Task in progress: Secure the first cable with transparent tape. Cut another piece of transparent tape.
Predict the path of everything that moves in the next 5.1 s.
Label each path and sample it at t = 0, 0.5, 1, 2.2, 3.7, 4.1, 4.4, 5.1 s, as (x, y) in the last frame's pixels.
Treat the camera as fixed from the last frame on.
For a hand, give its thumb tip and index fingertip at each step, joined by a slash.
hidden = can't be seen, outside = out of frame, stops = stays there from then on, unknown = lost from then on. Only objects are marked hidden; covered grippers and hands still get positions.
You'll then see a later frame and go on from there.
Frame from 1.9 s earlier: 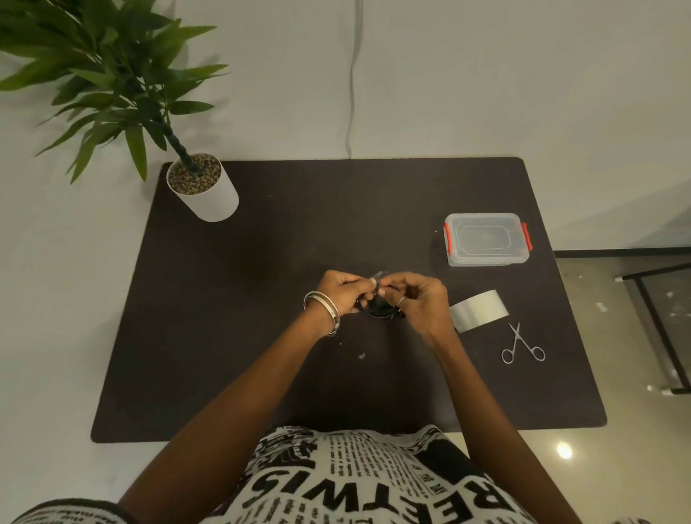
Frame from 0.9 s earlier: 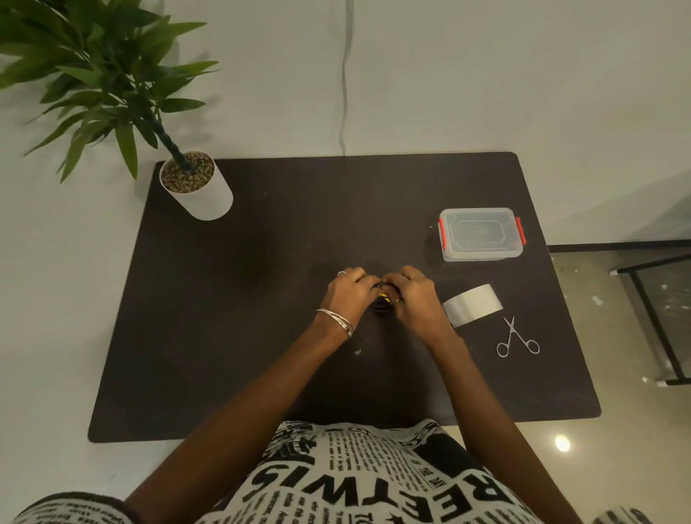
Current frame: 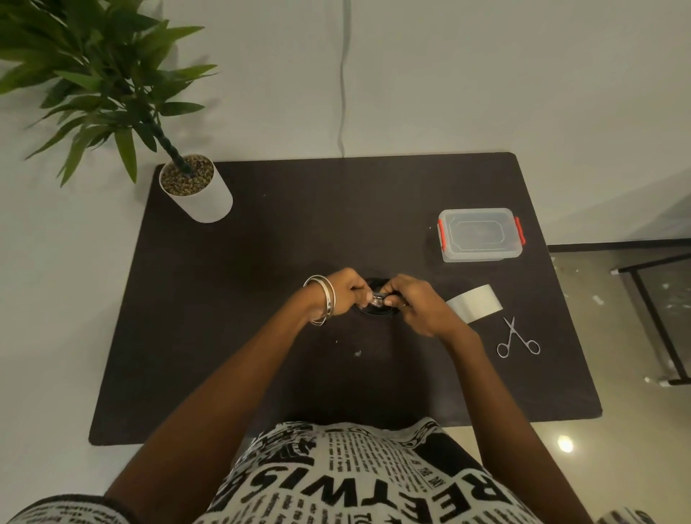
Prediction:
coiled black cable: (377, 301) (369, 304) (371, 308) (378, 304) (321, 321) (314, 322) stops
left hand: (370, 293)/(369, 304) (363, 293)/(369, 304) (365, 295)/(368, 306) (369, 294)/(369, 282) (309, 294)/(311, 291) (431, 304)/(431, 311) (456, 309)/(451, 312) (457, 311)/(455, 310)
right hand: (392, 299)/(383, 297) (381, 309)/(371, 289) (382, 300)/(373, 292) (388, 295)/(381, 283) (368, 302)/(361, 300) (466, 307)/(474, 274) (477, 331)/(473, 281) (480, 328)/(482, 287)

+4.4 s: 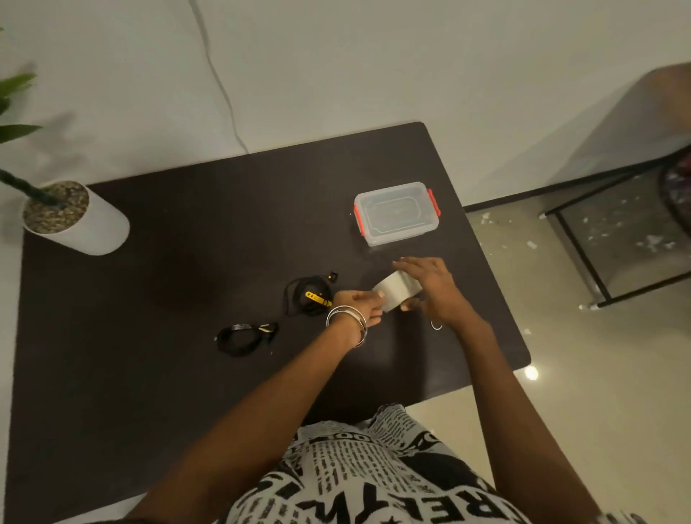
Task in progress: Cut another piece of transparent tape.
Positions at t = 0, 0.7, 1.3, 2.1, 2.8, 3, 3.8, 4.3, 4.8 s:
small metal scissors: (436, 321) (436, 321) (436, 321) (436, 321) (438, 313) (437, 313) (451, 322) (387, 338) (393, 329)
left hand: (383, 294)/(378, 298) (383, 297)/(381, 295) (374, 296)/(377, 294) (381, 290)/(380, 287) (375, 298)/(379, 288) stops
right hand: (406, 311)/(394, 262) (408, 309)/(404, 267) (406, 305)/(402, 266) (423, 298)/(428, 258) (443, 321)/(448, 322) (440, 320)/(451, 322) (455, 333)/(461, 337) (377, 340)/(381, 363) (384, 331)/(392, 356)

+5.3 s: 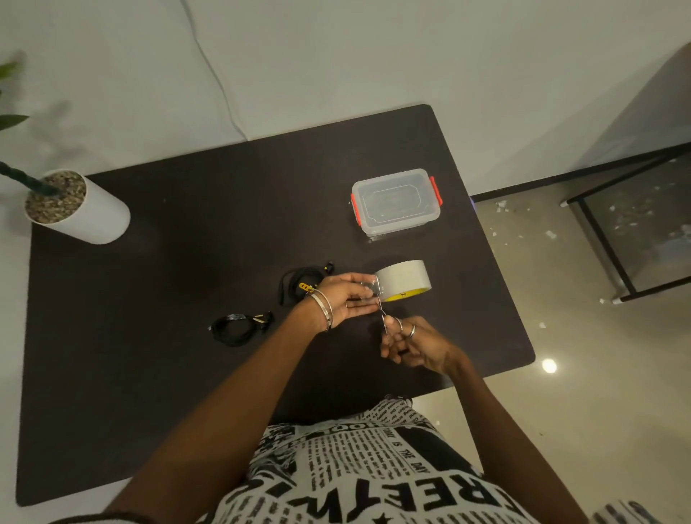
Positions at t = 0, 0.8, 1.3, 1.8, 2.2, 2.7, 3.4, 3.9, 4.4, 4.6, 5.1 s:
small metal scissors: (389, 319) (384, 311) (388, 313) (387, 322) (385, 312) (383, 315) (380, 304) (378, 306) (379, 301) (382, 305) (445, 306)
left hand: (370, 299)/(377, 284) (367, 297)/(370, 280) (367, 297)/(371, 278) (368, 293)/(369, 285) (364, 293)/(367, 285) (368, 294)/(370, 287) (365, 294)/(368, 286) (367, 292)/(370, 287) (367, 282)/(368, 286) stops
right hand: (381, 319)/(383, 344) (376, 316)/(384, 337) (380, 320)/(393, 339) (382, 321)/(386, 349) (378, 309)/(381, 338) (371, 319)/(384, 337) (372, 300)/(377, 330) (368, 312)/(379, 327) (370, 304)/(380, 324) (371, 308)/(382, 326) (431, 317)/(456, 335)

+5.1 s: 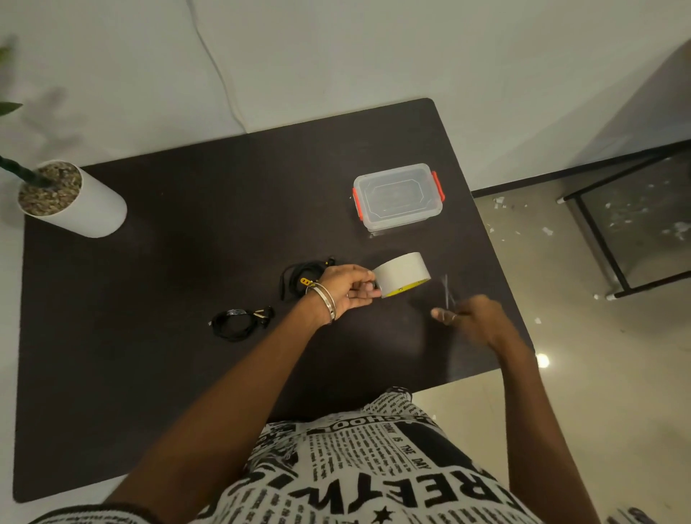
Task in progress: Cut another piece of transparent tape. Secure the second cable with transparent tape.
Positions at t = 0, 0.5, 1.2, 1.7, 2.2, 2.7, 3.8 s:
piece of transparent tape: (369, 285) (368, 280) (325, 277) (307, 276) (320, 251) (336, 252) (319, 223)
left hand: (373, 280)/(375, 280) (371, 273)/(375, 274) (332, 292)/(328, 269) (304, 293)/(299, 261) (269, 296)/(268, 285) (286, 267)/(283, 262) (297, 262)/(291, 262)
right hand: (434, 313)/(458, 331) (445, 308)/(458, 309) (324, 269)/(324, 260) (313, 273)/(305, 263) (322, 250)/(321, 242) (334, 254)/(338, 241) (315, 244)/(329, 205)

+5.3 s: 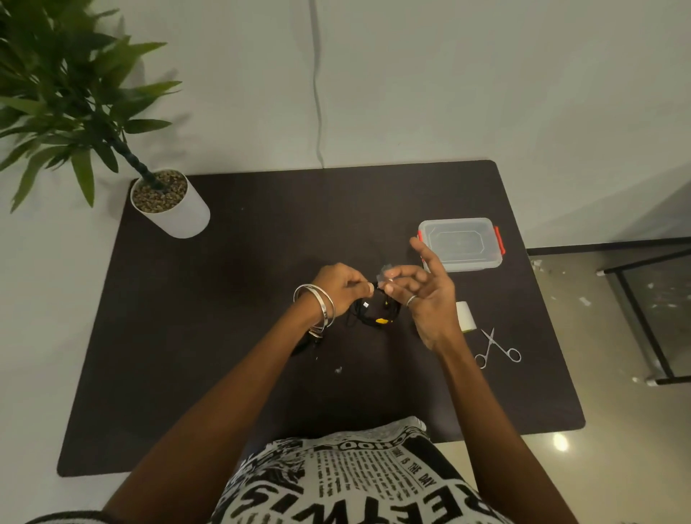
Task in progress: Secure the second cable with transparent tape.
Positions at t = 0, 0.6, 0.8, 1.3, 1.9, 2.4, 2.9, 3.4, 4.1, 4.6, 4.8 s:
piece of transparent tape: (385, 274) (379, 277) (376, 277) (377, 279) (374, 283) hidden hidden hidden hidden hidden hidden
left hand: (372, 286)/(370, 291) (371, 285)/(369, 292) (368, 286)/(369, 291) (374, 283)/(370, 288) (373, 279)/(371, 291) (346, 298)/(347, 296) (367, 281)/(369, 287) (372, 281)/(375, 293) (379, 297)/(382, 294) (380, 296)/(381, 275) (379, 294)/(377, 282)
right hand: (384, 288)/(410, 241) (375, 288)/(399, 242) (372, 287)/(401, 238) (376, 286)/(417, 236) (378, 293)/(376, 276) (390, 299)/(380, 286) (381, 289)/(375, 296) (384, 299)/(377, 277) (386, 297)/(384, 290) (392, 288)/(383, 297) (385, 293)/(380, 290)

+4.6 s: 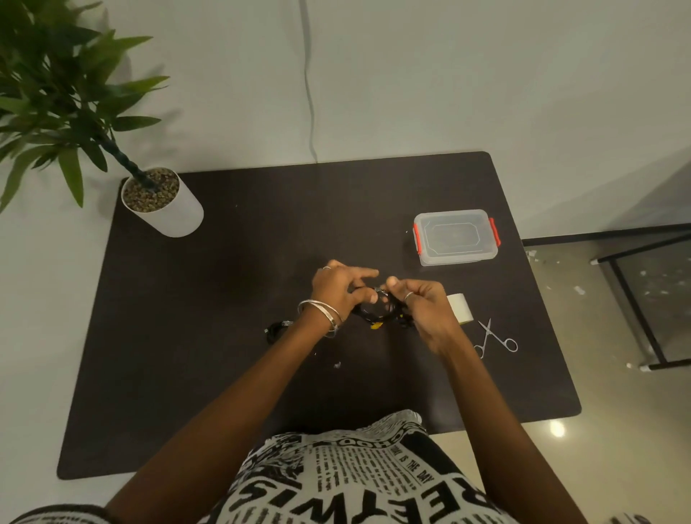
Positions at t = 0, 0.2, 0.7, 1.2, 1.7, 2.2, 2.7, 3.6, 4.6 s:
coiled black cable with yellow tag: (378, 308) (375, 304) (376, 301) (377, 301) (369, 301) (352, 303) (344, 303) (361, 308) (361, 308)
roll of transparent tape: (456, 310) (456, 310) (456, 310) (456, 310) (456, 310) (456, 310) (456, 310) (437, 318) (489, 293)
left hand: (376, 292)/(377, 271) (374, 290)/(373, 278) (368, 292)/(370, 282) (371, 303)/(371, 275) (362, 305)/(365, 275) (344, 295)/(339, 278) (326, 299)/(333, 285) (379, 292)/(375, 278) (400, 282)/(406, 278)
right hand: (387, 283)/(379, 293) (381, 288)/(376, 286) (385, 283)/(378, 290) (388, 280)/(380, 285) (381, 287)/(374, 284) (363, 288)/(365, 285) (362, 300)/(366, 298) (446, 328)/(437, 308) (491, 321)/(481, 305)

